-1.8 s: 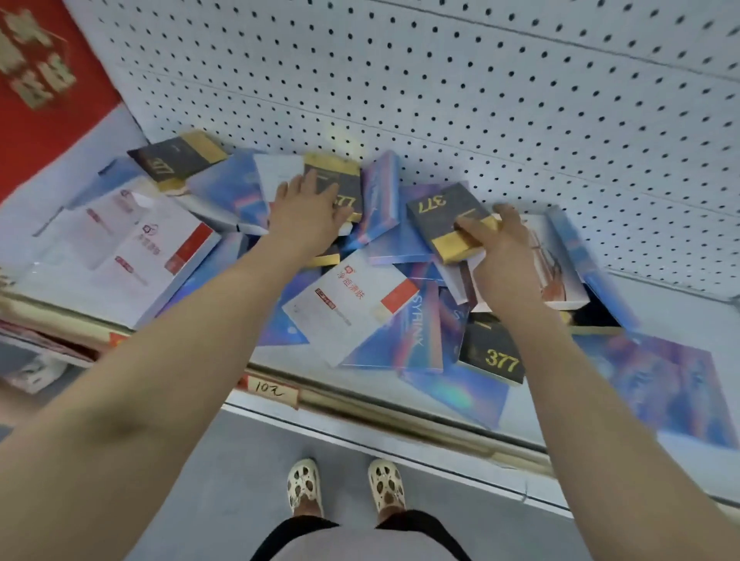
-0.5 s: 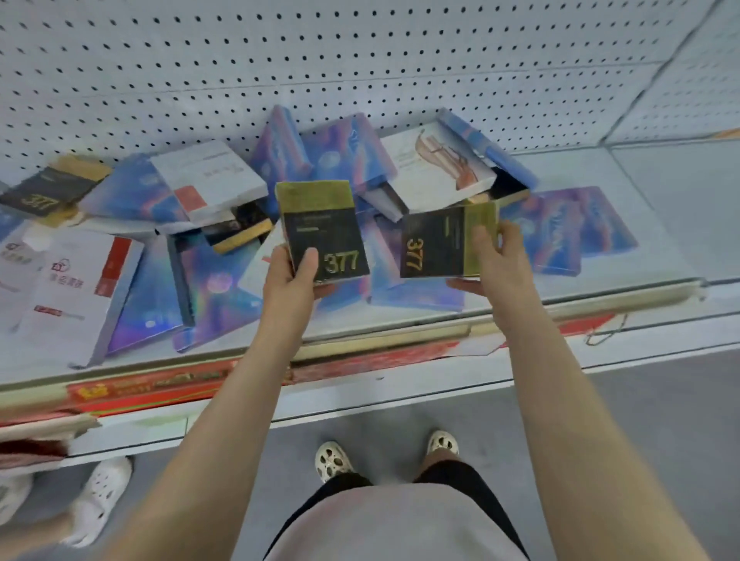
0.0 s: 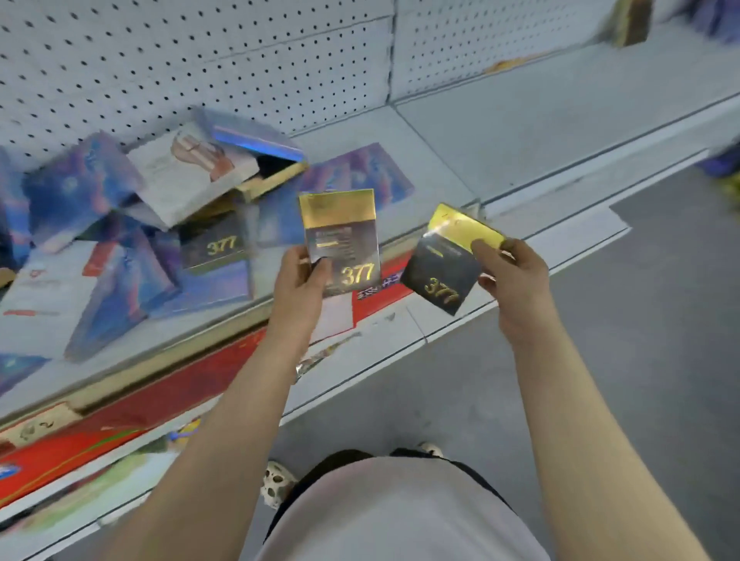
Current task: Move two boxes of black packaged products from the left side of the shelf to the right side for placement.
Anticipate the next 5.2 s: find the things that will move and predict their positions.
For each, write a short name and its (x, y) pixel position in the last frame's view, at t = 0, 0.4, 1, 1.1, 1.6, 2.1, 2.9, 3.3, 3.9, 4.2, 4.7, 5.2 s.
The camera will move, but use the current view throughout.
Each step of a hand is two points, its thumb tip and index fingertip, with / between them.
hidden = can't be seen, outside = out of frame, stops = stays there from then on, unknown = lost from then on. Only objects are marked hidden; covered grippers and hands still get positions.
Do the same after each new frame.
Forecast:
black and gold 377 box: (341, 241) (573, 219) (737, 90) outside outside outside (711, 1) outside outside outside outside hidden
black and gold 377 box: (451, 259) (637, 258) outside outside outside (706, 12) (664, 7) outside outside outside outside hidden
left hand: (327, 260)/(324, 252) (526, 237)/(520, 227) (674, 120)/(673, 112) (693, 108)/(689, 101) (696, 64)/(698, 56) (659, 40)/(661, 30) (663, 46)/(657, 40) (662, 46)/(646, 42) (655, 48)/(635, 39) (665, 50)/(649, 44) (696, 151)/(698, 132) (702, 315)/(688, 305)
right hand: (475, 243)/(482, 242) (666, 246)/(676, 244) outside outside outside outside outside (684, 7)/outside outside outside (694, 104)/(681, 104) (667, 242)/(649, 246)

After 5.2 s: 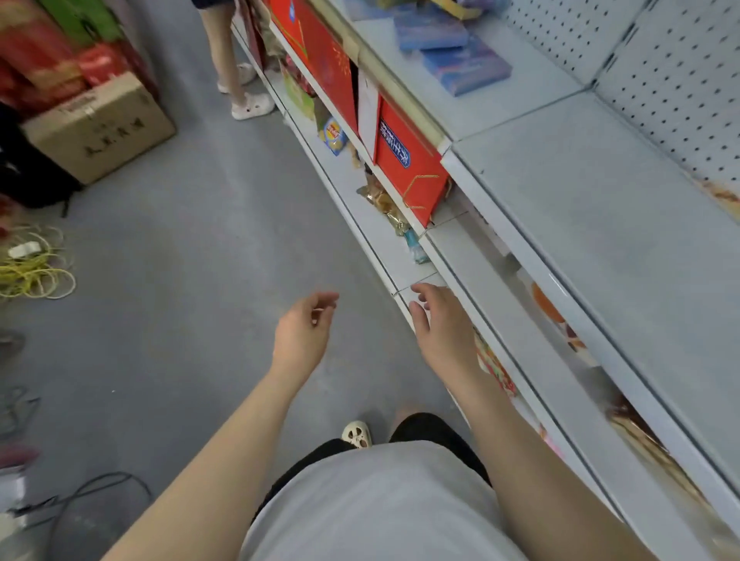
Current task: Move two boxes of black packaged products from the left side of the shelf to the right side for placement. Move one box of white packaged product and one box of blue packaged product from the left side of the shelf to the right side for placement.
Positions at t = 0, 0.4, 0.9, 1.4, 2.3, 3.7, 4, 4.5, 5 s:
white Marubi box with rose-gold picture: hidden outside outside outside outside outside outside (409, 52) (463, 214)
blue holographic SYRINX box: hidden outside outside outside outside (489, 0) (492, 0) (402, 94) (438, 319)
left hand: (327, 310)/(338, 299) (302, 198)/(310, 192) (342, 3)/outside outside outside outside outside (393, 6)/(399, 9) (459, 163)/(469, 159)
right hand: (416, 303)/(413, 289) (371, 179)/(370, 171) outside outside outside outside outside (421, 104)/(422, 105) (461, 367)/(463, 367)

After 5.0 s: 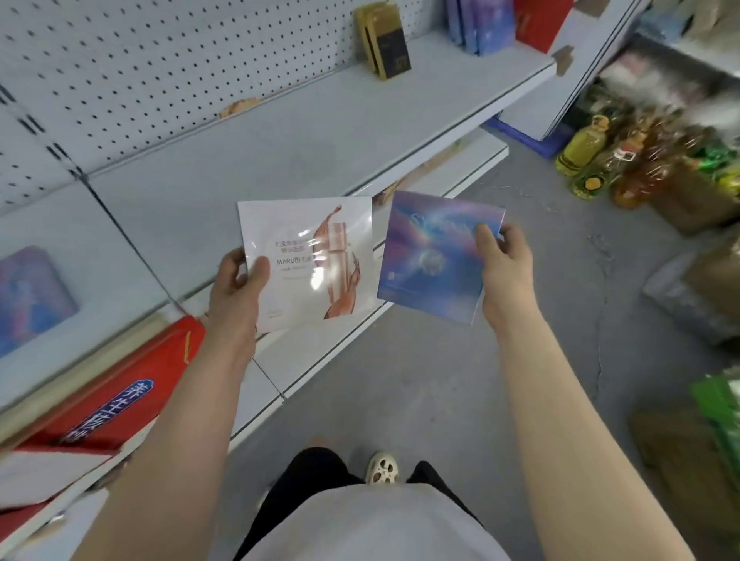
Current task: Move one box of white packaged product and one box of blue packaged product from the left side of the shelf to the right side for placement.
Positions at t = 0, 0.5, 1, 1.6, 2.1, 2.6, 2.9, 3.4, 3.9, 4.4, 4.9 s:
white Marubi box with rose-gold picture: (308, 263) (398, 136) (419, 72) (415, 51) (442, 35) (449, 45) (435, 66) (323, 61) (286, 66) (291, 56) (294, 55)
blue holographic SYRINX box: (439, 256) (506, 146) (508, 41) (482, 10) (501, 4) outside outside hidden hidden hidden hidden
left hand: (264, 260)/(260, 251) (366, 126)/(365, 123) (396, 64)/(396, 62) (402, 41)/(397, 40) (436, 25)/(431, 24) (449, 31)/(438, 36) (431, 53)/(418, 60) (329, 90)/(300, 86) (295, 93)/(266, 92) (301, 88)/(281, 90) (342, 216)/(332, 205)
right hand: (479, 230)/(477, 230) (541, 123)/(539, 124) (528, 25)/(531, 20) (489, 4)/outside outside outside (439, 17)/(423, 20) (330, 12)/(320, 7) (299, 18)/(290, 10) (308, 16)/outside (344, 157)/(330, 161)

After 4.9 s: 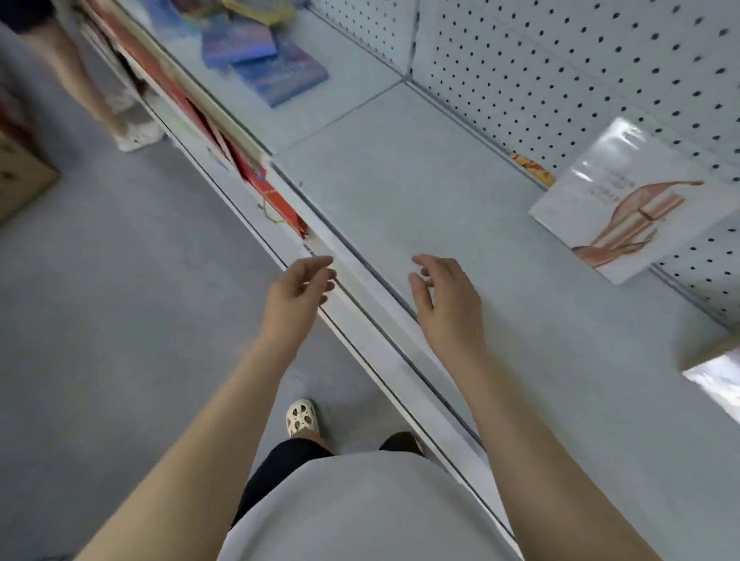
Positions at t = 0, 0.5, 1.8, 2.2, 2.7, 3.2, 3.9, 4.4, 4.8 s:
white box with red corner: hidden hidden outside outside outside outside outside (142, 54) (187, 165)
blue holographic SYRINX box: hidden hidden outside outside outside outside outside (83, 107) (106, 247)
left hand: (321, 275)/(332, 262) (121, 256)/(131, 246) outside outside outside outside outside (145, 29)/(142, 32) (187, 133)/(198, 144)
right hand: (417, 277)/(416, 262) (201, 223)/(205, 213) outside outside outside outside outside (104, 125)/(117, 142) (125, 282)/(125, 283)

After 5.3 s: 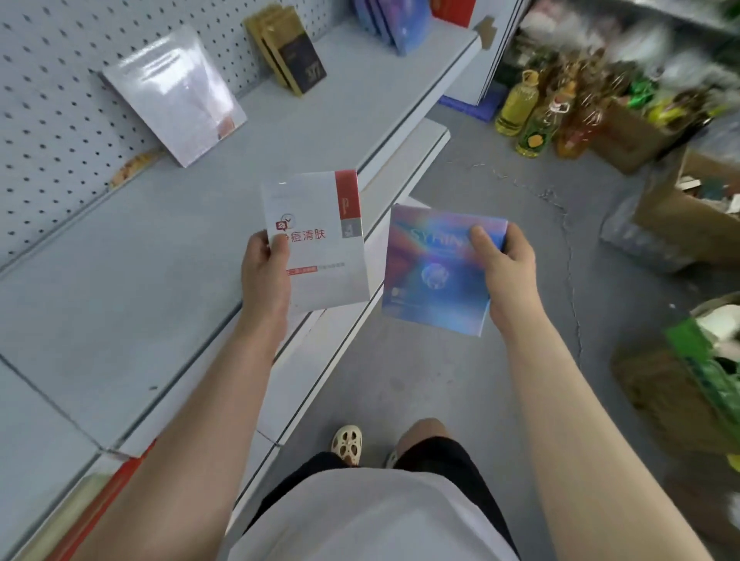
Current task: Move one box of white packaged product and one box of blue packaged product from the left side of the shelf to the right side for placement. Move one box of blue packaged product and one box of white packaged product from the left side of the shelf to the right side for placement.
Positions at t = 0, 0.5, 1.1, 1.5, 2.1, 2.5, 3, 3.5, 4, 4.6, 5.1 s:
white box with red corner: (316, 241) (380, 133) (366, 54) (366, 47) (376, 47) (355, 71) (205, 115) (112, 173) (74, 180) (64, 165) (62, 181)
blue holographic SYRINX box: (443, 268) (493, 104) outside outside outside outside hidden hidden hidden hidden hidden
left hand: (281, 237)/(287, 237) (361, 123)/(365, 126) (351, 43)/(357, 38) (360, 36)/(364, 33) (374, 33)/(377, 31) (351, 66)/(346, 70) (226, 164)/(203, 163) (155, 215)/(130, 217) (105, 233)/(94, 219) (83, 250)/(60, 241) (83, 506)/(55, 499)
right hand: (474, 233)/(473, 238) (507, 74)/(506, 79) outside outside outside (349, 3)/(342, 4) (194, 49)/(184, 42) (77, 91)/(67, 90) (65, 119)/(37, 108) (72, 133)/(46, 118) (90, 391)/(72, 397)

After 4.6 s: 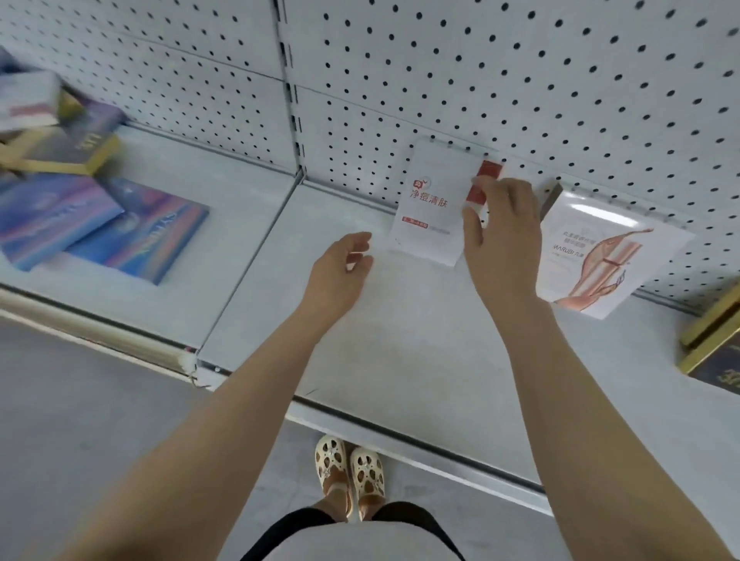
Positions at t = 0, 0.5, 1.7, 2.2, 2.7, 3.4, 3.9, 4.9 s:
white box with red corner: (443, 202) (428, 206) stops
blue holographic SYRINX box: outside outside outside outside outside outside outside (247, 370)
white box with red corner: (25, 101) (25, 101) (25, 101) (12, 104) outside outside outside (312, 548)
left hand: (364, 258)/(367, 235) (128, 389)/(135, 362) outside outside outside outside outside (204, 323)/(188, 343)
right hand: (473, 210)/(478, 183) (227, 341)/(225, 324) outside/(26, 77) outside/(36, 80) outside outside outside outside

